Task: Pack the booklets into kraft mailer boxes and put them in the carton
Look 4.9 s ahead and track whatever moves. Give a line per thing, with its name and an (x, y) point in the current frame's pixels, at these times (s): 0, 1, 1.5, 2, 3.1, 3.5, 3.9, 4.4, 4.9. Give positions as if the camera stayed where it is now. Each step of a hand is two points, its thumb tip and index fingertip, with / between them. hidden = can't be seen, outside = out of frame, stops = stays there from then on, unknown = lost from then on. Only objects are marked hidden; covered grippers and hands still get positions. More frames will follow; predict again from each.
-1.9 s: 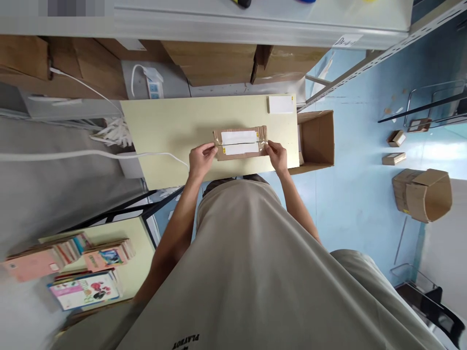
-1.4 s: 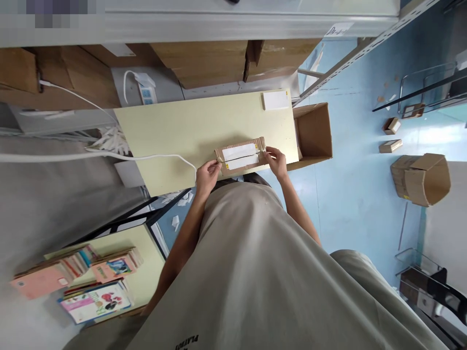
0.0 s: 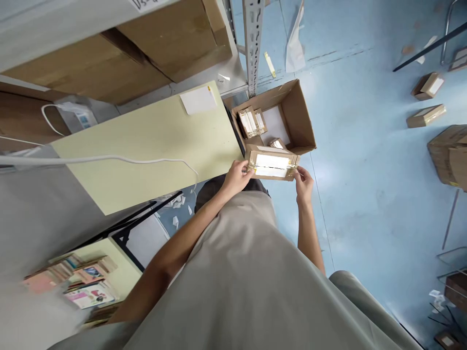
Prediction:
kraft mailer box with white label: (272, 164) (263, 149) (258, 148) hidden hidden hidden hidden hidden hidden
pink booklet with tree picture: (40, 282) (40, 282) (40, 282) (40, 282) (40, 282) (40, 282) (40, 283) (44, 285) (99, 276)
left hand: (252, 170)/(251, 164) (261, 152)/(260, 141) (242, 167)/(242, 161) (174, 203)/(176, 195) (77, 320)/(75, 316) (53, 295)/(51, 294) (47, 287)/(47, 284) (51, 296)/(66, 284) (95, 292)/(108, 281)
right hand: (294, 170)/(294, 167) (270, 176)/(271, 178) (261, 171)/(263, 174) (187, 199)/(196, 191) (35, 332)/(58, 309) unknown

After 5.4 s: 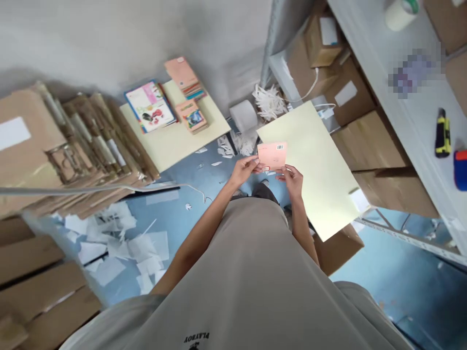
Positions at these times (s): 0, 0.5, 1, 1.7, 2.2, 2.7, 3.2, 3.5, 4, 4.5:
pink booklet with tree picture: (272, 156) (317, 170) (338, 160) (334, 165) (336, 166) (341, 169) (344, 168) (342, 168) (335, 168) (346, 175)
left hand: (262, 157)/(261, 159) (321, 166)/(313, 163) (341, 168)/(335, 166) (337, 163)/(325, 164) (336, 167)/(328, 160) (338, 166)/(331, 163) (345, 162)/(329, 158) (343, 163)/(334, 160) (343, 150)/(326, 161) (340, 186)/(350, 181)
right hand: (283, 165)/(282, 167) (340, 168)/(333, 168) (342, 164)/(334, 163) (349, 170)/(340, 167) (353, 169)/(337, 169) (355, 174)/(345, 173) (361, 175)/(353, 171) (364, 176)/(351, 173) (364, 174)/(341, 179) (340, 170)/(330, 169)

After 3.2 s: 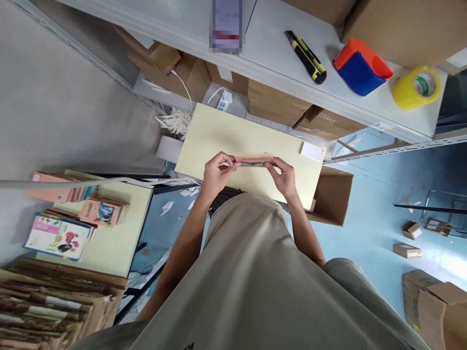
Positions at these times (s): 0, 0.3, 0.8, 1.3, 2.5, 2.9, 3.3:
pink booklet with tree picture: (254, 160) (253, 162) (246, 167) (264, 162) (212, 146) (214, 132) (214, 132)
white foam wrapping sheet: (169, 150) (169, 150) (169, 150) (169, 150) (169, 150) (169, 150) (193, 152)
left hand: (243, 163)/(233, 165) (241, 166)/(241, 160) (228, 156)/(234, 168) (262, 182)/(267, 170) unknown
right hand: (265, 163)/(262, 158) (268, 163)/(264, 161) (266, 161)/(260, 172) (251, 168)/(249, 167) (219, 149)/(218, 152) (217, 137)/(221, 139) (175, 129)/(181, 134)

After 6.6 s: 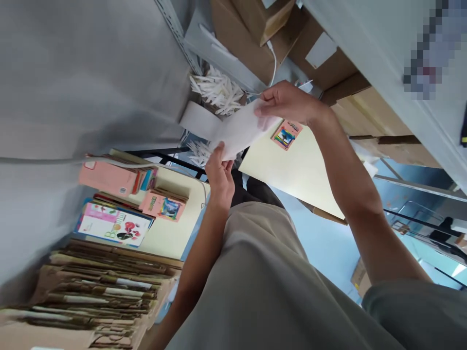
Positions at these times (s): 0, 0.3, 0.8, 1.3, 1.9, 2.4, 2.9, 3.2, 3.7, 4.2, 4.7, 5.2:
pink booklet with tree picture: (287, 133) (287, 133) (287, 133) (287, 133) (287, 133) (287, 133) (287, 133) (287, 133) (287, 133) (286, 130) (304, 116) (319, 166)
white foam wrapping sheet: (241, 131) (265, 156) (301, 173) (324, 186) (327, 189) (320, 179) (301, 172) (293, 171) stops
left hand: (220, 142)/(221, 144) (237, 156)/(234, 157) (274, 170)/(270, 172) (288, 177)/(284, 176) (285, 171)/(280, 170) unknown

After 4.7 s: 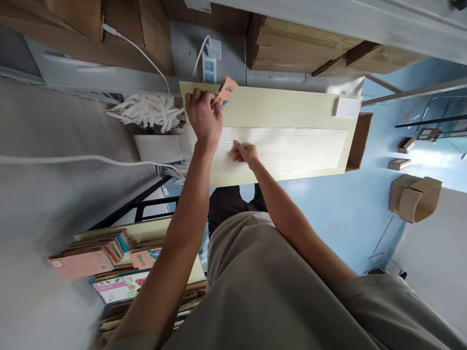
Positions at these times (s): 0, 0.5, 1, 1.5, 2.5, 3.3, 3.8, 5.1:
pink booklet with tree picture: (225, 92) (283, 140) (318, 148) (313, 147) (310, 148) (314, 145) (307, 149) (303, 145)
white foam wrapping sheet: (270, 152) (270, 152) (270, 152) (267, 148) (261, 147) (262, 149) (257, 147) (257, 151)
left hand: (222, 100)/(218, 105) (283, 136)/(275, 144) (310, 148)/(305, 150) (304, 148)/(301, 148) (301, 149)/(298, 146) (316, 153)/(309, 148) (306, 161)/(303, 164) (290, 156)/(292, 141)
right hand: (231, 137)/(234, 151) (280, 140)/(271, 147) (324, 150)/(317, 154) (334, 153)/(328, 156) (319, 136)/(316, 137) (324, 140)/(318, 129) (309, 133)/(307, 129) (298, 155)/(295, 141)

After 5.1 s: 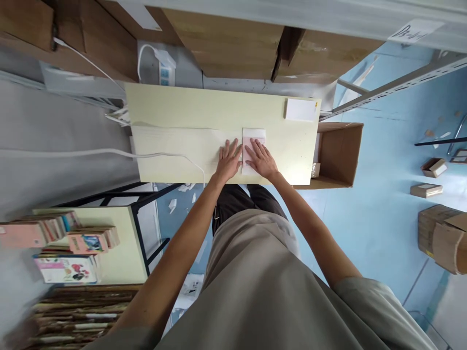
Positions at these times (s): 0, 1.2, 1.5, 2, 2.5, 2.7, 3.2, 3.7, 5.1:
white foam wrapping sheet: (201, 153) (184, 155) stops
yellow and black utility knife: hidden outside outside (268, 153) (257, 154) (249, 147) (244, 142) (244, 146) (256, 178)
left hand: (241, 162)/(244, 146) outside (215, 78)/(211, 36) (242, 155)/(243, 145) (247, 163)/(245, 145) (247, 164)/(243, 140) (244, 163)/(237, 133) stops
right hand: (247, 161)/(245, 146) outside outside (270, 159)/(268, 152) (257, 162)/(257, 153) (249, 156)/(253, 142) (245, 151)/(247, 135) (247, 158)/(247, 142) (261, 188)/(257, 168)

